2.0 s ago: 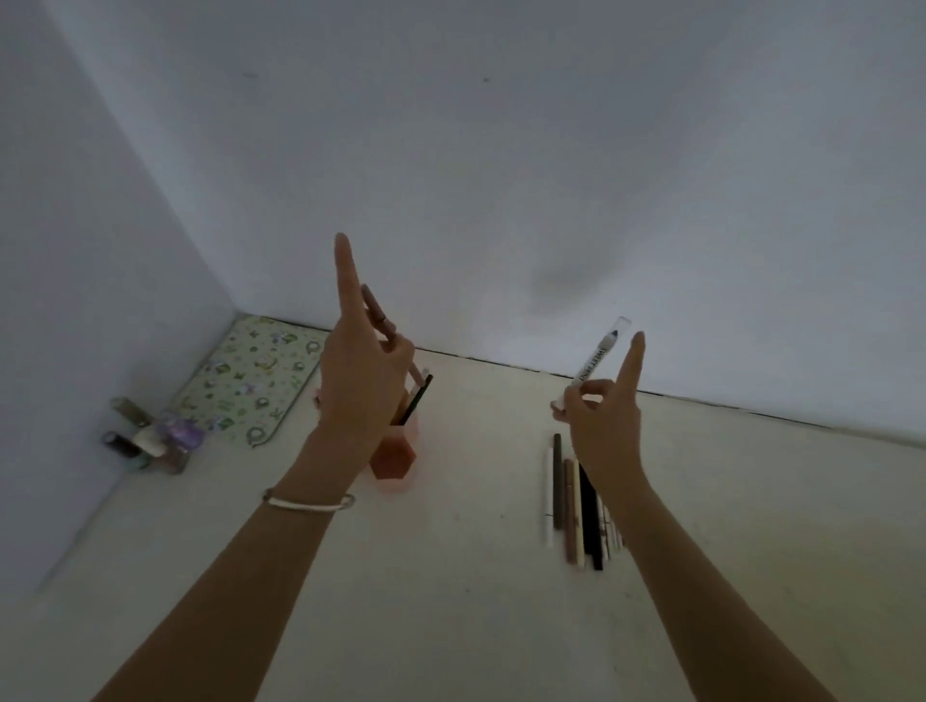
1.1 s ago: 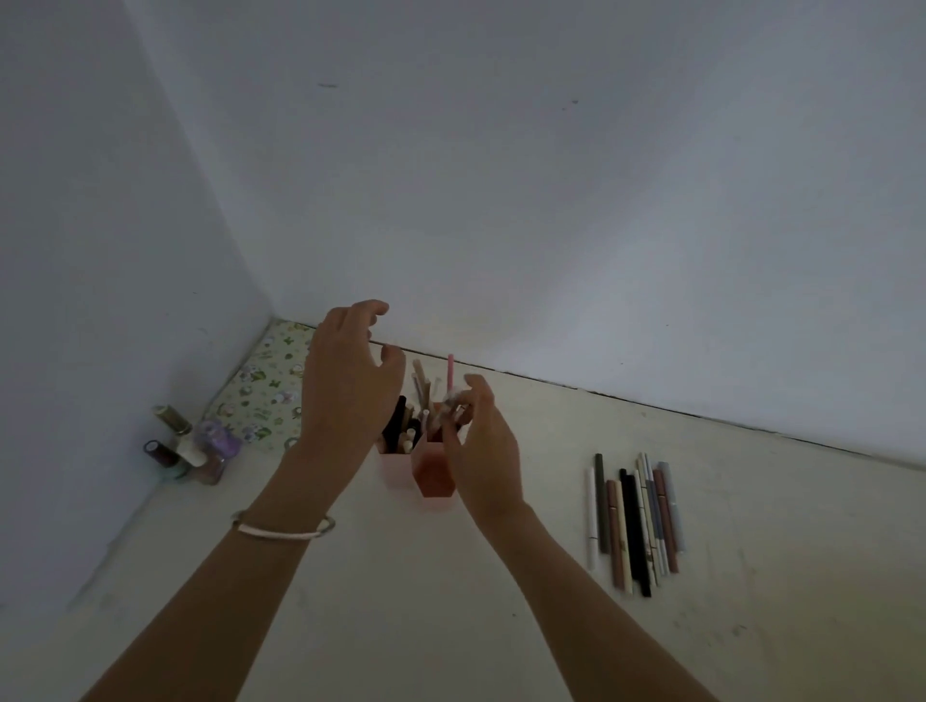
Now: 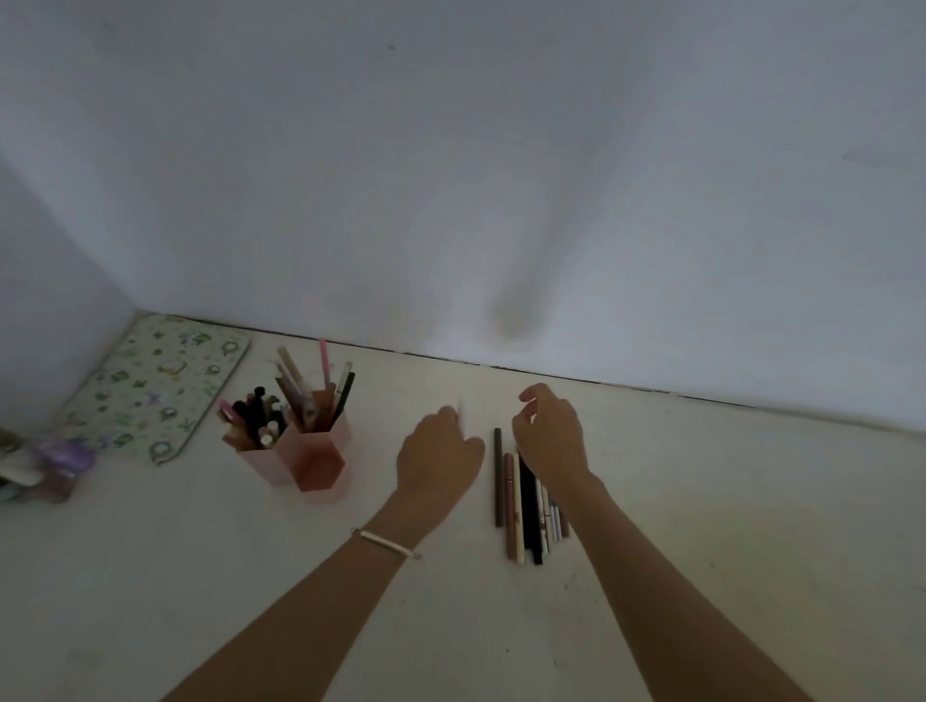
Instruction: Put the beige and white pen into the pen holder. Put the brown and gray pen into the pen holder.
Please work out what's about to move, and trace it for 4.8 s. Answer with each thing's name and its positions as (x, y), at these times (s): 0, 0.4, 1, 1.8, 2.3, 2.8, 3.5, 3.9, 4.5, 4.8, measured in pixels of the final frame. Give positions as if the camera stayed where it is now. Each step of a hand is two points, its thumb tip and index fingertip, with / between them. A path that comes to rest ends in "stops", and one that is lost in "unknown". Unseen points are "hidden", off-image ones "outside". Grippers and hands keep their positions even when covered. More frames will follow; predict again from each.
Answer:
white pen: (462, 434) (312, 338) hidden hidden hidden hidden hidden hidden hidden hidden
dark brown pen: (498, 478) (466, 445) (361, 360) hidden hidden hidden hidden hidden hidden hidden
light brown pen: (509, 507) (509, 507) (509, 507) (509, 507) (512, 506) (446, 366) (289, 374) hidden hidden hidden
thick light gray pen: (565, 470) (565, 470) (565, 470) (565, 470) (565, 470) (571, 472) (428, 343) (299, 362) hidden hidden
left hand: (469, 438)/(459, 439) (337, 335)/(271, 248) (320, 379)/(302, 363) (487, 462)/(486, 465) (511, 482)/(502, 480) (448, 343)/(443, 333) (290, 367)/(291, 351) (184, 318)/(191, 275) (473, 419)/(476, 411) (528, 489)/(501, 486)
right hand: (528, 416)/(523, 399) (472, 405)/(476, 388) (405, 332)/(406, 315) (550, 362)/(536, 330) (624, 426)/(604, 408) (568, 435)/(568, 457) (461, 323)/(471, 290) (329, 341)/(327, 320) (552, 342)/(542, 312) (679, 407)/(660, 381)

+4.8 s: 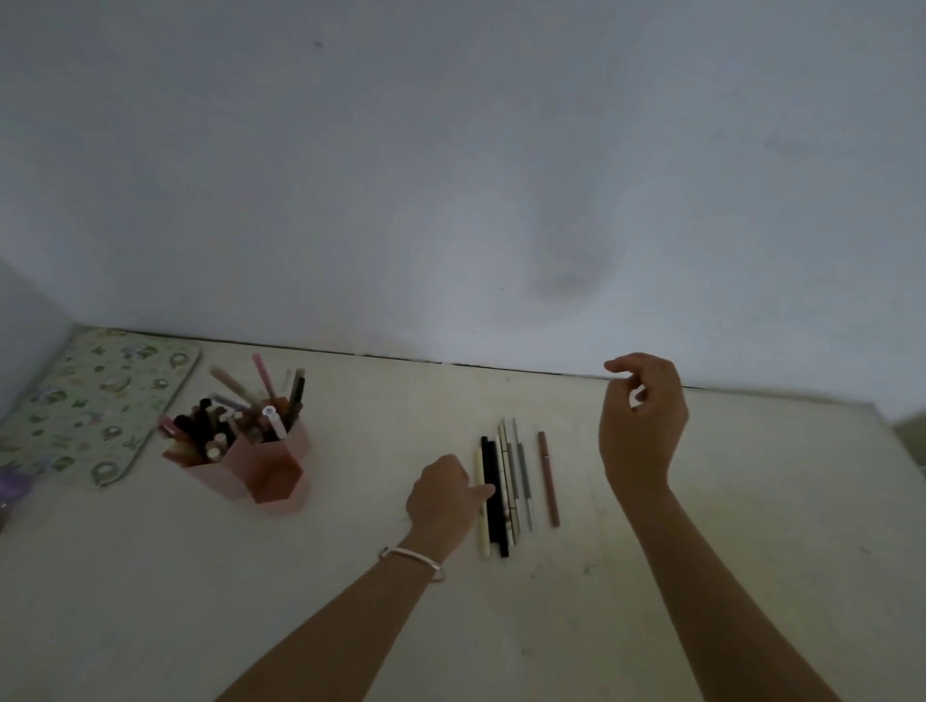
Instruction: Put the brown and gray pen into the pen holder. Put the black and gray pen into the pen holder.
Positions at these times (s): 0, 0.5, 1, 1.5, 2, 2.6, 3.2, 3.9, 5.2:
cream yellow pen: (482, 502) (448, 481) (411, 338) (178, 350) hidden hidden hidden hidden hidden
reddish brown pen: (548, 479) (548, 479) (567, 460) (372, 302) (276, 367) hidden hidden hidden hidden
black pen: (489, 488) (489, 488) (489, 488) (489, 488) (489, 488) (489, 488) (489, 476) (406, 355) hidden
slim gray and silver pen: (522, 473) (522, 473) (522, 473) (522, 473) (522, 473) (522, 473) (522, 473) (523, 472) (261, 346)
left hand: (490, 483)/(464, 483) (454, 481)/(431, 477) (427, 342)/(423, 340) (200, 341)/(158, 279) (246, 377)/(253, 394) (198, 306)/(195, 267) (492, 474)/(478, 469) (411, 345)/(387, 274) (108, 289)/(132, 306)
right hand: (627, 392)/(607, 369) (604, 412)/(586, 394) (564, 456)/(574, 449) (398, 294)/(416, 238) (294, 356)/(302, 307) (304, 395)/(278, 373) (601, 403)/(585, 371) (524, 451)/(529, 450) (292, 333)/(298, 272)

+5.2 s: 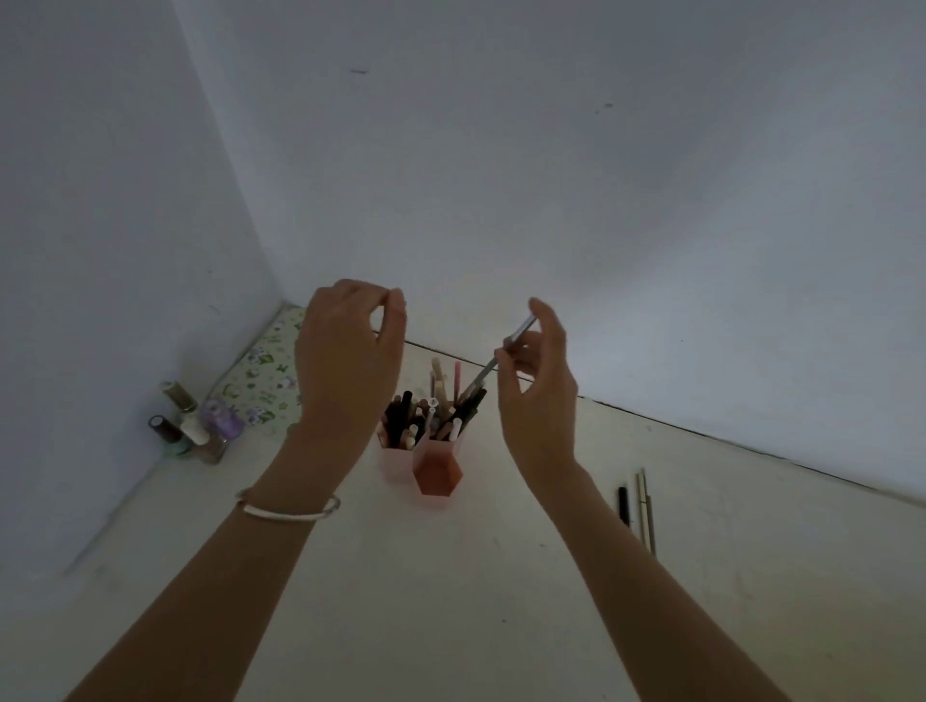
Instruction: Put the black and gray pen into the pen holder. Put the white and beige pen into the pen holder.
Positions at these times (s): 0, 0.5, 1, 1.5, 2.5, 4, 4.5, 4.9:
black pen: (624, 508) (624, 508) (624, 508) (639, 455) (444, 348) hidden hidden hidden
slim gray and silver pen: (650, 521) (650, 521) (650, 521) (650, 521) (574, 343) hidden hidden hidden
slim white pen: (667, 547) (667, 547) (667, 547) (667, 547) (667, 547) (667, 547) (666, 398) (550, 362)
slim beige pen: (642, 518) (642, 518) (642, 518) (642, 518) (642, 518) (642, 518) (642, 518) (623, 448)
left hand: (392, 291)/(392, 306) (501, 335)/(501, 346) (631, 524)/(611, 517) (633, 441)/(624, 430) (442, 342)/(435, 285) (634, 539)/(604, 522) (654, 417)/(646, 404) (548, 369)/(523, 270)
right hand: (507, 351)/(532, 299) (565, 384)/(570, 330) (788, 484)/(776, 451) (690, 491)/(681, 478) (602, 321)/(638, 280) (796, 493)/(780, 465) (684, 492)/(677, 477) (626, 430)/(646, 379)

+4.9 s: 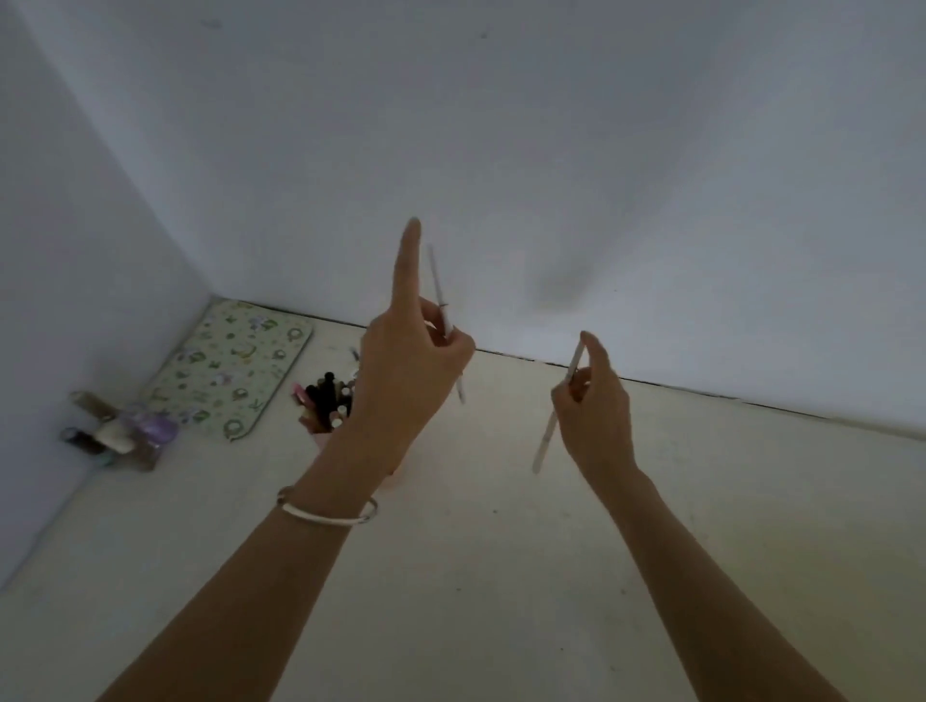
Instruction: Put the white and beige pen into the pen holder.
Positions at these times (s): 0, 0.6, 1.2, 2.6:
pink hexagonal pen holder: (324, 439) (324, 439) (324, 439) (348, 358)
slim beige pen: (558, 405) (447, 303) (431, 296) hidden
left hand: (463, 332)/(421, 229) (368, 345)/(364, 369) (368, 342)/(370, 366) (337, 353)/(339, 310)
right hand: (564, 388)/(580, 333) (477, 295)/(525, 236) (466, 292)/(519, 236) (355, 395)/(379, 383)

